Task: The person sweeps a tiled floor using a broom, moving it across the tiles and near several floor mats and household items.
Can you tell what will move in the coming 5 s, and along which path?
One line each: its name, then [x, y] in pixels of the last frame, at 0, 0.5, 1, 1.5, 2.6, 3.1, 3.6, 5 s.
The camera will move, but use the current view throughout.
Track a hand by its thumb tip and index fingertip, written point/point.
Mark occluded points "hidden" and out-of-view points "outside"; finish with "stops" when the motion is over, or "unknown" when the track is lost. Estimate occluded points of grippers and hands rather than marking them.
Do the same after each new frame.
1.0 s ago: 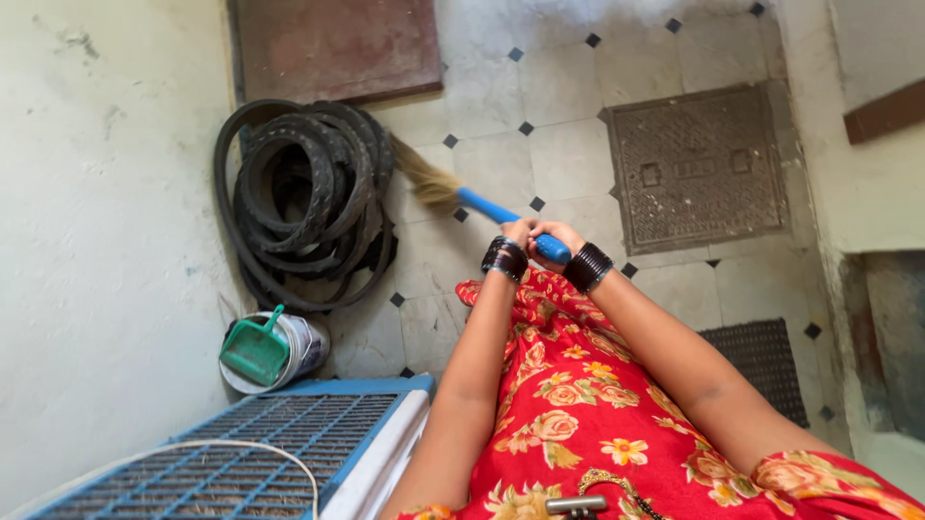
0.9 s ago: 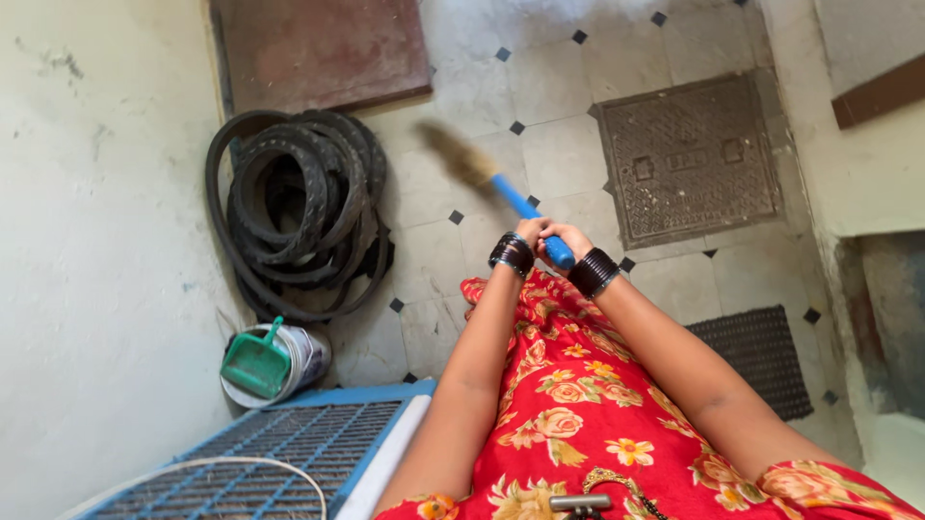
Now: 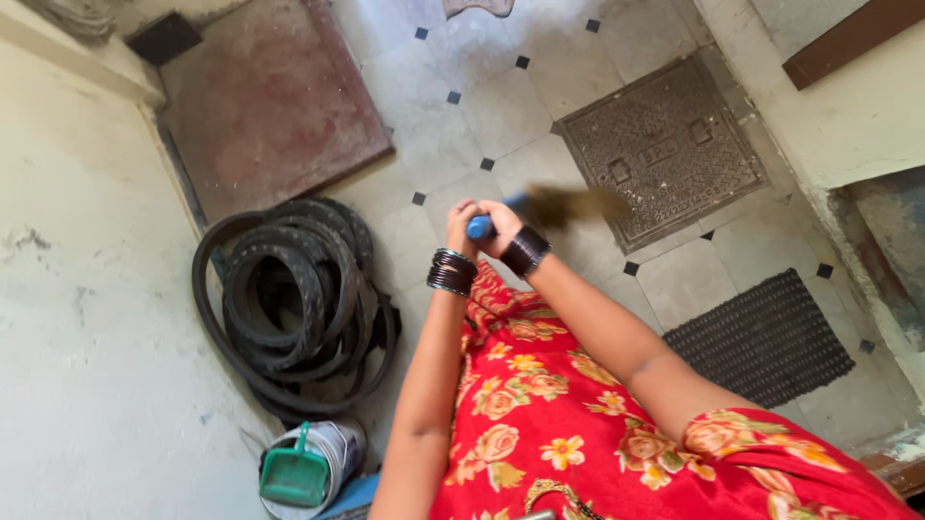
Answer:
grass broom with blue handle: [520, 207] [543, 85] [577, 175] [460, 58] [445, 81] [497, 280] [407, 182] [319, 115]
left hand: [476, 206]/[470, 196] [536, 164]/[531, 161] [537, 176]/[538, 191] [464, 143]/[463, 143] [457, 187]/[454, 183] [451, 280]/[456, 288] [422, 237]/[422, 240] [258, 103]/[271, 131]
right hand: [476, 205]/[474, 207] [529, 175]/[525, 177] [524, 188]/[520, 187] [457, 151]/[461, 141] [424, 190]/[433, 183] [468, 308]/[473, 298] [450, 322]/[453, 311] [328, 123]/[312, 131]

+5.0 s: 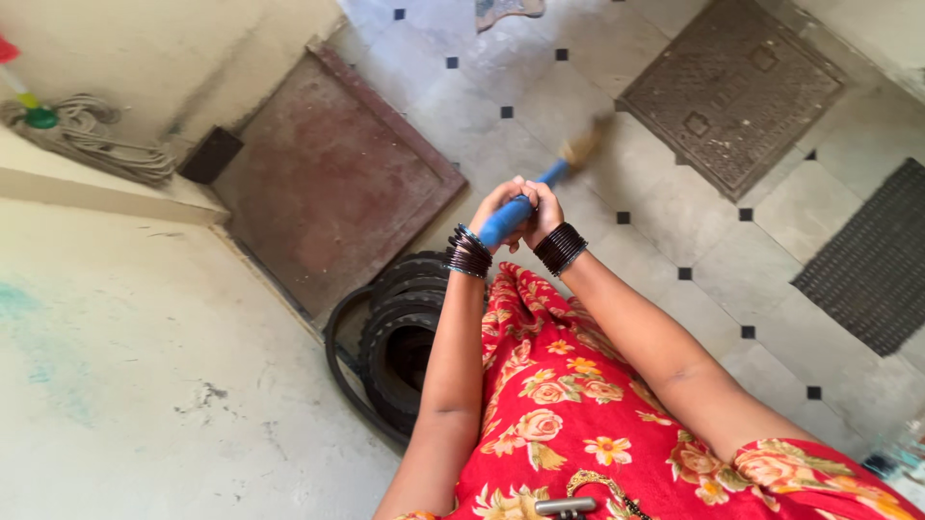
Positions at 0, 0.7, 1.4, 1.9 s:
grass broom with blue handle: [551, 175] [420, 118] [344, 237] [321, 112]
left hand: [516, 184]/[526, 208] [480, 203]/[439, 164] [413, 201]/[357, 203] [391, 208]/[346, 208]
right hand: [533, 180]/[520, 193] [454, 155]/[450, 175] [375, 211]/[368, 219] [361, 184]/[366, 178]

